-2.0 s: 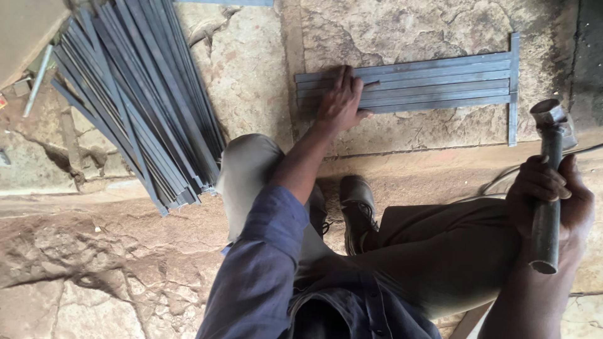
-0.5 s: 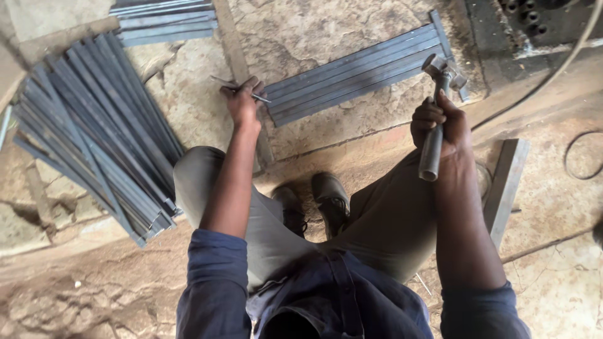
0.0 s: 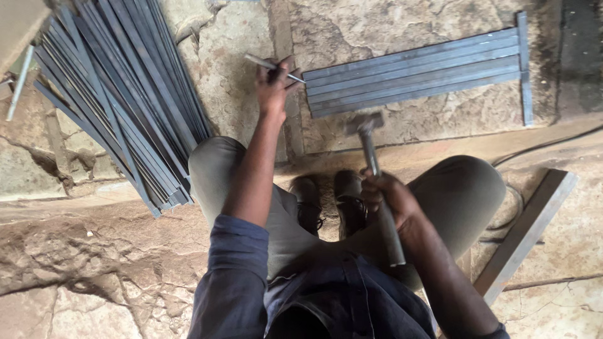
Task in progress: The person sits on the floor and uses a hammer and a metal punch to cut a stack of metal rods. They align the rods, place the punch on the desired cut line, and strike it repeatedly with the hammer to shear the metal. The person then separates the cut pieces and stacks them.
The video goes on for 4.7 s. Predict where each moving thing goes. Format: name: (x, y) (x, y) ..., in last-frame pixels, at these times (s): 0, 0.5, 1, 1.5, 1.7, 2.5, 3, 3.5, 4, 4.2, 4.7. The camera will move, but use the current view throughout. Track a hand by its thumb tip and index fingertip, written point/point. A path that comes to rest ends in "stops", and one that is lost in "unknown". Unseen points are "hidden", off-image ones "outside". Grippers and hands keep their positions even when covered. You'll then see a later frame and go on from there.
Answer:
steel hammer with pipe handle: (378, 179) (367, 176) (368, 175) (367, 177) (366, 178) (519, 122) (366, 157) (354, 164) stops
pointed metal punch: (275, 69) (279, 63) (284, 61) (285, 61) (284, 62) (312, 75) (289, 63) (281, 69) (283, 67) (283, 68) (296, 64)
left hand: (284, 66)/(276, 63) (293, 65)/(283, 58) (297, 62)/(288, 55) (299, 63)/(288, 56) (298, 64)/(289, 58) (316, 71)/(312, 67) (302, 66)/(296, 59) (296, 69)/(288, 64) (296, 69)/(289, 64) (297, 70)/(290, 64) (307, 70)/(304, 64)
right hand: (369, 174)/(364, 174) (361, 163)/(350, 165) (359, 160)/(350, 165) (357, 161)/(347, 166) (362, 159)/(351, 163) (439, 130)/(435, 105) (347, 155)/(354, 162) (339, 151)/(346, 157) stops

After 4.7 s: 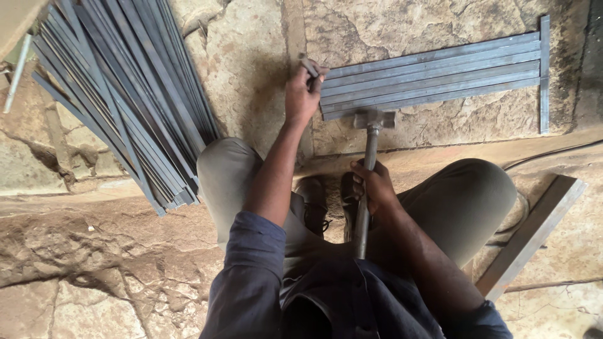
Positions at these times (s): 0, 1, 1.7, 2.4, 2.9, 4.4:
pointed metal punch: (310, 69) (300, 72) (293, 82) (295, 83) (305, 83) (288, 85)
left hand: (321, 75)/(319, 70) (313, 75)/(311, 71) (306, 80)/(293, 74) (305, 82)/(295, 75) (316, 83)/(310, 77) (300, 84)/(289, 79)
right hand: (352, 163)/(357, 167) (370, 164)/(360, 179) (374, 156)/(359, 171) (376, 158)/(358, 172) (373, 160)/(358, 175) (350, 161)/(355, 169)

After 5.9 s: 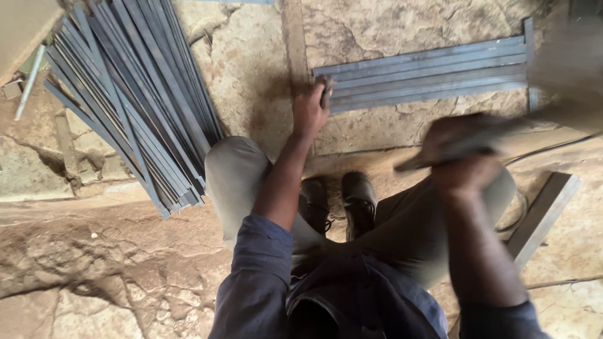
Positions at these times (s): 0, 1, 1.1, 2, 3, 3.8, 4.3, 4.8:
steel hammer with pipe handle: (514, 127) (369, 167) (368, 166) (367, 163) (367, 164) (369, 159) (368, 165) (366, 160)
pointed metal punch: (326, 94) (296, 93) (297, 94) (296, 93) (310, 88) (322, 107) (282, 102) (294, 98)
left hand: (330, 89)/(331, 81) (307, 93)/(298, 89) (308, 92)/(299, 89) (308, 92)/(300, 88) (319, 90)/(316, 87) (326, 108)/(324, 105) (290, 98)/(280, 94) (305, 96)/(296, 93)
right hand: (426, 130)/(427, 130) (367, 150)/(362, 166) (365, 149)/(360, 166) (365, 148)/(360, 165) (361, 153)/(359, 167) (356, 168)/(360, 176) (354, 162)/(358, 171) (351, 157)/(355, 166)

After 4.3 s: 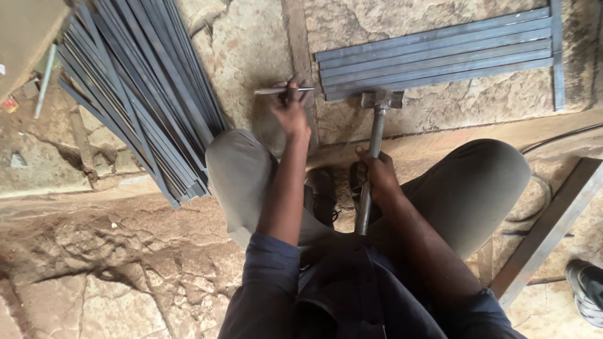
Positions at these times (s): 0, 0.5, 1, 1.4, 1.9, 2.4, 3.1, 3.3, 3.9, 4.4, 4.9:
steel hammer with pipe handle: (373, 153) (371, 147) (372, 148) (371, 149) (371, 155) (500, 133) (404, 186) (456, 193) (501, 192) (501, 146) (446, 86)
pointed metal punch: (285, 90) (295, 91) (298, 96) (298, 95) (302, 94) (332, 99) (266, 92) (267, 91) (270, 95) stops
bunch of long flat steel bars: (435, 55) (435, 55) (435, 55) (435, 55) (435, 55) (435, 55) (435, 55) (435, 55) (422, 66) (446, 60) (392, 64)
left hand: (293, 86)/(282, 82) (307, 83)/(298, 81) (311, 87)/(303, 84) (312, 88)/(304, 84) (315, 89)/(308, 86) (334, 97)/(333, 91) (277, 99)/(265, 93) (282, 103)/(261, 95) (364, 116)/(369, 75) (393, 126)/(384, 81) (424, 181)/(432, 156)
right hand: (359, 150)/(363, 159) (356, 144)/(360, 154) (356, 148)/(360, 156) (356, 147)/(360, 157) (356, 150)/(360, 161) (429, 151)/(413, 154) (390, 184)/(389, 183) (451, 183)/(444, 177) (491, 193)/(510, 183) (497, 141)/(495, 136) (439, 101)/(448, 74)

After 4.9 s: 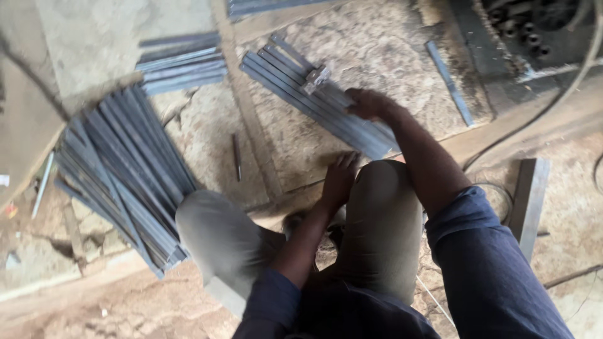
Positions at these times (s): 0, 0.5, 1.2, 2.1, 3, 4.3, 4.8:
steel hammer with pipe handle: (347, 100) (381, 170) (358, 110) (332, 56) outside (343, 34) (406, 145)
bunch of long flat steel bars: (320, 102) (309, 93) (304, 54) (279, 17) outside outside outside
left hand: (361, 176)/(358, 153) (305, 136)/(303, 98) (315, 95)/(299, 64) (262, 156)/(250, 138) (271, 161)/(261, 140) (282, 163)/(274, 147) (280, 169)/(274, 155)
right hand: (346, 111)/(347, 92) (381, 179)/(385, 164) (356, 105)/(350, 112) (333, 72)/(338, 84) (337, 13)/(343, 30) (346, 47)/(352, 59) (409, 164)/(406, 172)

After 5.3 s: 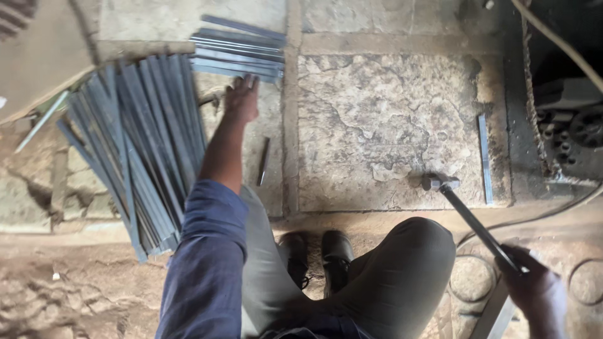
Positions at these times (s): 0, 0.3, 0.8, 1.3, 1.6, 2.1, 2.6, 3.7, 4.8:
steel hammer with pipe handle: (471, 221) (480, 213) (484, 207) (483, 199) (483, 201) (484, 199) (484, 197) (488, 206) (487, 216)
bunch of short flat steel bars: (237, 65) (225, 64) (228, 60) (224, 64) (223, 67) (228, 61) (224, 60) (222, 74) (230, 97)
left hand: (252, 109)/(254, 76) (231, 96)/(232, 57) (236, 82)/(229, 50) (242, 82)/(229, 63) (245, 80)/(224, 60) (252, 75)/(234, 59) (260, 80)/(230, 50) (239, 101)/(238, 75) (235, 105)/(250, 96)
right hand: (501, 259)/(507, 250) (511, 241)/(518, 235) (519, 241)/(522, 233) (523, 225)/(525, 219) (521, 228)/(525, 225) unknown

